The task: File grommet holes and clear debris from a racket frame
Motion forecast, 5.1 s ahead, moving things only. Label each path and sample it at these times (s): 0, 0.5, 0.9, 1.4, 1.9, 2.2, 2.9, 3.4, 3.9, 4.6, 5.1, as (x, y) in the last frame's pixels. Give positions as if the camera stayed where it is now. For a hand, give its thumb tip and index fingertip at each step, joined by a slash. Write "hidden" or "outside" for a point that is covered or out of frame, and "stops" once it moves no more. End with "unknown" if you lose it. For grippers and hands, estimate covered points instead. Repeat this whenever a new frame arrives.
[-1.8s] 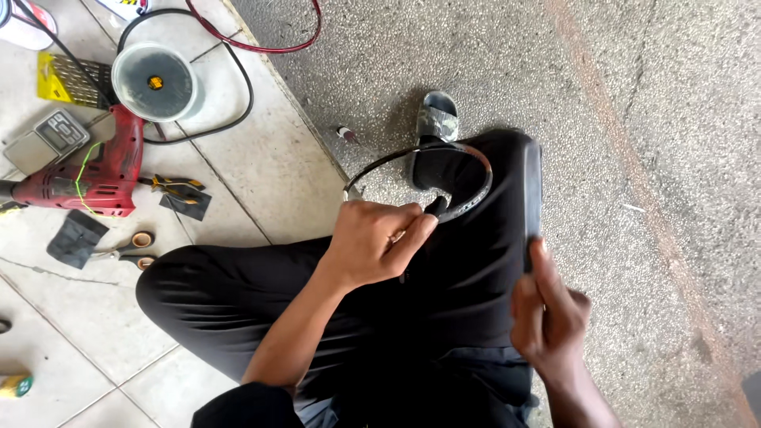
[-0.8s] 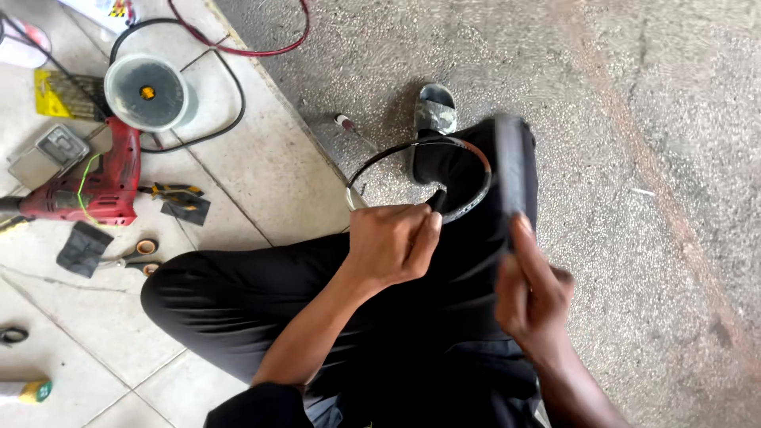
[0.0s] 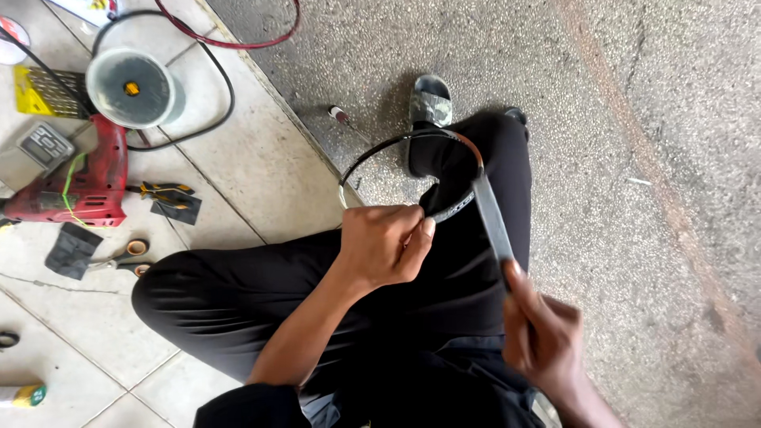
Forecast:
flat metal file with dark handle: (501, 247) (462, 191) (458, 244) (485, 261) (504, 208) (498, 265) (483, 255) (480, 243) (477, 230) (457, 246) (494, 254)
left hand: (427, 221)/(403, 245) (437, 232)/(414, 256) (429, 223)/(412, 243) (424, 228)/(407, 245) (433, 231)/(437, 220) (437, 227)/(403, 231) (449, 228)/(417, 239) (455, 231)/(421, 244) (453, 231)/(430, 240) stops
right hand: (510, 297)/(511, 266) (486, 251)/(479, 214) (476, 283)/(465, 253) (503, 303)/(493, 276) (512, 262)/(508, 228) (517, 309)/(510, 281) (498, 298)/(486, 265) (493, 290)/(483, 258) (490, 279)/(478, 247) (473, 285)/(459, 254) (507, 301)/(500, 271)

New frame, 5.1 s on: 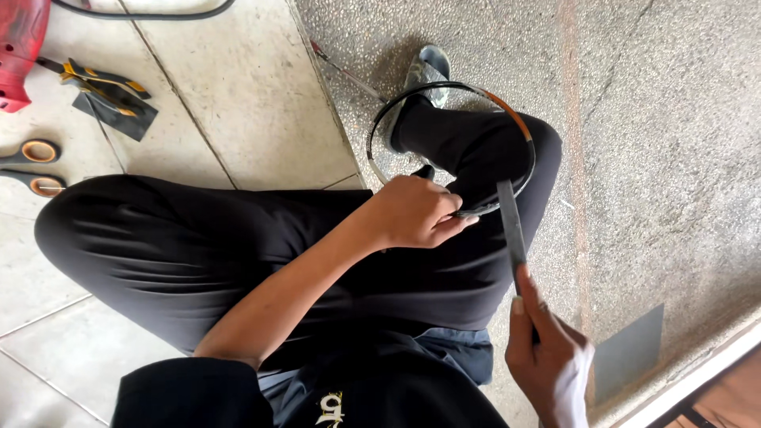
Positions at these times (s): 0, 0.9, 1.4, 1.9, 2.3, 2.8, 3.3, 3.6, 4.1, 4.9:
black and orange badminton racket frame: (451, 150) (454, 150) (451, 152) (448, 152) (456, 151) (449, 108) (437, 90) (432, 82) (408, 80) (374, 54)
flat metal file with dark handle: (517, 253) (477, 220) (494, 244) (502, 248) (550, 122) (573, 19) outside outside outside outside
left hand: (467, 222)/(435, 219) (472, 227)/(446, 224) (471, 230)/(434, 229) (468, 232)/(422, 232) (470, 223)/(447, 222) (467, 183)/(469, 164) (439, 136)/(446, 134) (398, 100)/(394, 112) (396, 148)/(405, 147) (370, 134)/(372, 137)
right hand: (519, 302)/(522, 272) (492, 270)/(484, 234) (504, 289)/(494, 254) (520, 294)/(506, 259) (526, 175)/(558, 129) (528, 91)/(522, 101) (523, 62)/(513, 72) (523, 51)/(516, 56) (498, 36)/(486, 47) outside

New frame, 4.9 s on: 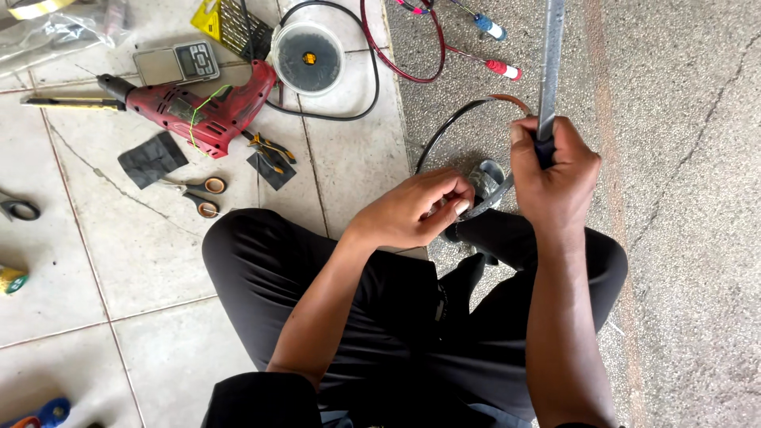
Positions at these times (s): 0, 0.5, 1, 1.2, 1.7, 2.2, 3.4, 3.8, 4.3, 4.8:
black and orange badminton racket frame: (474, 158) (475, 155) (477, 155) (477, 155) (476, 156) (475, 155) (481, 185) (473, 182) (474, 184) (418, 134)
flat metal file with dark handle: (549, 77) (561, 74) (565, 76) (564, 76) (560, 76) (560, 80) (562, 91) (549, 85) (564, 90) (552, 106)
left hand: (465, 206)/(465, 209) (450, 202)/(451, 214) (474, 210)/(476, 209) (473, 208)/(473, 209) (462, 192)/(463, 205) (508, 223)/(497, 216) (466, 161)/(471, 148) (466, 154)/(461, 135) (439, 142)/(450, 114) (369, 108)/(378, 120)
right hand: (522, 131)/(516, 133) (529, 127)/(523, 125) (530, 124)/(524, 120) (530, 125)/(522, 120) (528, 127)/(520, 120) (527, 125)/(522, 120) (535, 150)/(542, 181) (525, 134)/(554, 184) (523, 135)/(541, 158) (490, 159)/(492, 185)

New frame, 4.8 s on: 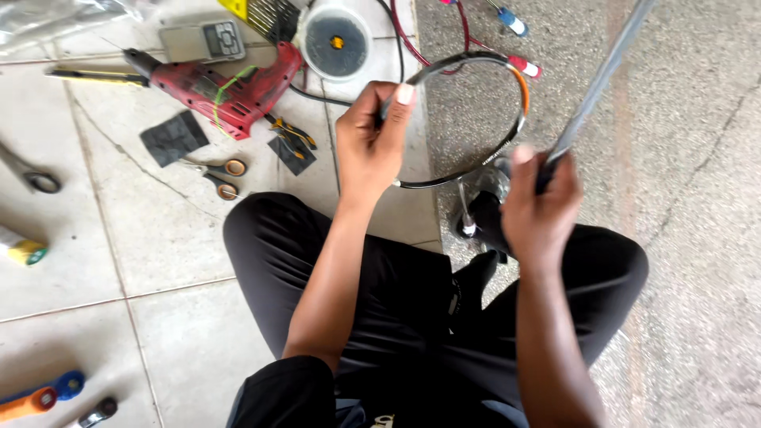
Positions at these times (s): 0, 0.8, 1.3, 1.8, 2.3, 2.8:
black and orange badminton racket frame: (452, 120) (456, 83) (450, 62) (432, 65) (437, 68) (399, 78)
flat metal file with dark handle: (591, 97) (536, 94) (507, 50) (484, 54) (480, 170) (438, 169)
left hand: (405, 92)/(412, 104) (382, 77)/(397, 97) (427, 55)/(429, 52) (482, 13)/outside (437, 16)/(422, 9) (384, 17)/(369, 14)
right hand: (522, 150)/(521, 177) (489, 136)/(508, 110) (494, 80)/(496, 63) (462, 75)/(479, 79) (490, 190)/(498, 167) (462, 188)/(450, 167)

